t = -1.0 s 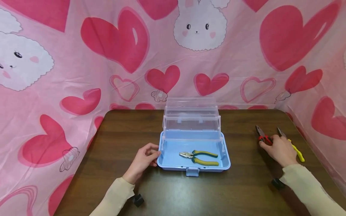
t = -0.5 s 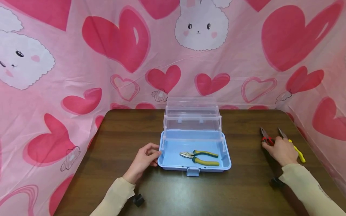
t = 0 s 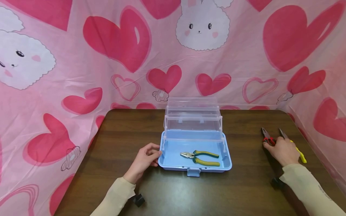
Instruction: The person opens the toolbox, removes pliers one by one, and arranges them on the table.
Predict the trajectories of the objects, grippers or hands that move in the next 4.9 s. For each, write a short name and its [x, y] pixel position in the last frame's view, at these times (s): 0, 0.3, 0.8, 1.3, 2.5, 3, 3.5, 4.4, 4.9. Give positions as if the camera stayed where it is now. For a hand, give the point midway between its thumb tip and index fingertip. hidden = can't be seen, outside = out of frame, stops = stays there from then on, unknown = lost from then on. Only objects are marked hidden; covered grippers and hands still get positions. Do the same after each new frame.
right hand: [274, 146] [274, 146] [275, 144] [270, 141] [233, 144] [219, 149] [207, 159] [199, 161] [200, 161]

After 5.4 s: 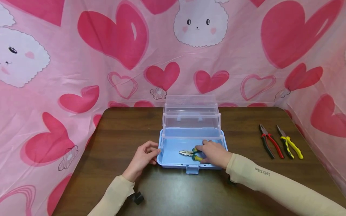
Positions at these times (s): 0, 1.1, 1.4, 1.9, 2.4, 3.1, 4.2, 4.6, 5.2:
green and yellow handled pliers: [196, 155] [195, 154] [195, 155] [195, 155] [197, 154] [215, 146] [247, 137] stops
right hand: [198, 158] [198, 158] [197, 159] [195, 159] [198, 157] [218, 149] [250, 143] stops

